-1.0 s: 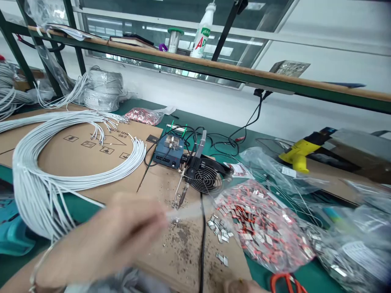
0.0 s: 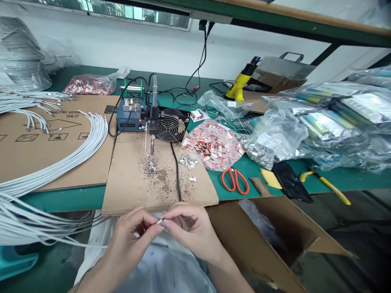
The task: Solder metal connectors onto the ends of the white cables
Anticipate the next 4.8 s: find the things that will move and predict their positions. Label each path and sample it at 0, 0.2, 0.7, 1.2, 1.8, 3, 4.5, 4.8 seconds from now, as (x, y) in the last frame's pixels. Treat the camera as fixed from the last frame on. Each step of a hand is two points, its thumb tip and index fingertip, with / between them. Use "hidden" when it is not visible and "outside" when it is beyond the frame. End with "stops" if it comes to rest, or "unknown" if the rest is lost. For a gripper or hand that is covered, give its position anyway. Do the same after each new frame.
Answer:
white cable: (159, 223) (160, 223) (161, 223) (156, 216) (158, 220) (155, 221) (115, 190) (118, 189)
small metal connector with orange insert: hidden hidden hidden hidden hidden hidden (192, 149) (161, 165)
left hand: (159, 223)/(156, 233) (159, 221)/(154, 231) (161, 221)/(154, 232) (157, 217)/(156, 226) (162, 224)/(166, 224) (154, 216)/(151, 237) (145, 165)/(146, 169) (149, 164)/(151, 168)
right hand: (162, 222)/(158, 222) (164, 220)/(158, 221) (166, 223)/(163, 227) (160, 221)/(154, 212) (163, 216)/(171, 223) (157, 221)/(160, 222) (193, 150)/(190, 150) (158, 163)/(160, 163)

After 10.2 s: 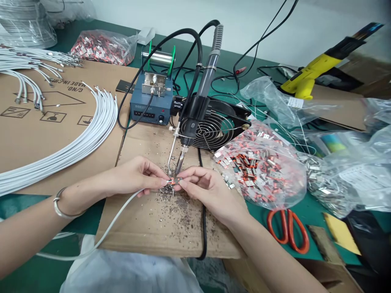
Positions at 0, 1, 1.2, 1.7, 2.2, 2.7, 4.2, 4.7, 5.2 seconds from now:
white cable: hidden hidden hidden hidden hidden hidden hidden (59, 144) (96, 183)
left hand: (173, 184)/(173, 188) (171, 184)/(172, 190) (171, 185)/(171, 191) (170, 185)/(171, 190) (173, 185)/(168, 191) (172, 187)/(165, 191) unknown
right hand: (177, 182)/(176, 178) (178, 184)/(177, 181) (178, 185)/(177, 180) (178, 191)/(177, 182) (179, 188)/(178, 182) (177, 190)/(176, 182) (285, 235)/(301, 263) (313, 253)/(312, 265) (275, 253)/(271, 268)

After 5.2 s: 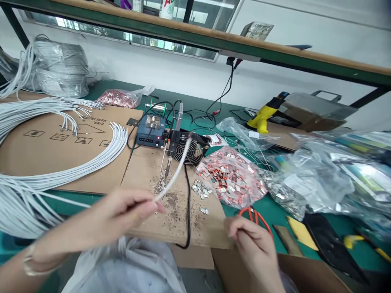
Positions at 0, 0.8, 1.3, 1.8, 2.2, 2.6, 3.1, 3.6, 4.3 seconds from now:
white cable: (116, 179) (174, 239) (167, 239) (164, 232) (166, 244) (165, 231) (169, 229) (169, 230) (166, 232)
right hand: (234, 229)/(230, 238) (176, 235)/(181, 239) (169, 240)/(170, 239) (167, 240)/(166, 238) (169, 240)/(164, 251) (171, 232)/(166, 229) (173, 227)/(176, 236) (173, 229)/(175, 236) (170, 236)/(169, 229)

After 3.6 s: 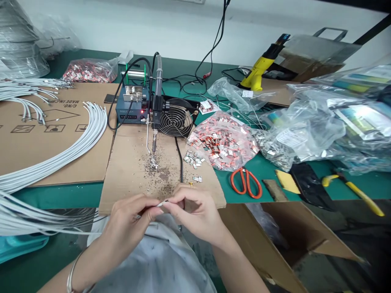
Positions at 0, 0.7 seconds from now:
left hand: (158, 209)/(162, 211) (163, 209)/(159, 219)
right hand: (164, 204)/(166, 210) (161, 212)/(159, 205)

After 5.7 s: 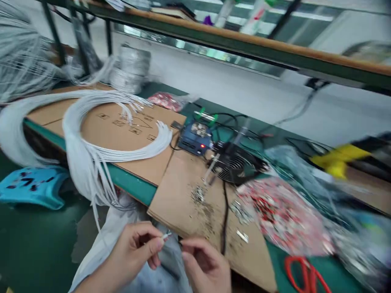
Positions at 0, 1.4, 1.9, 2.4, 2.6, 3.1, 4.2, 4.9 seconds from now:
white cable: (165, 237) (197, 242) (181, 210) (169, 187) (168, 191) (173, 189) (178, 191) (180, 191)
small metal connector with orange insert: hidden hidden hidden (242, 195) (249, 195) (210, 188) (213, 189) (214, 189)
left hand: (167, 240)/(166, 248) (201, 243)/(196, 248) unknown

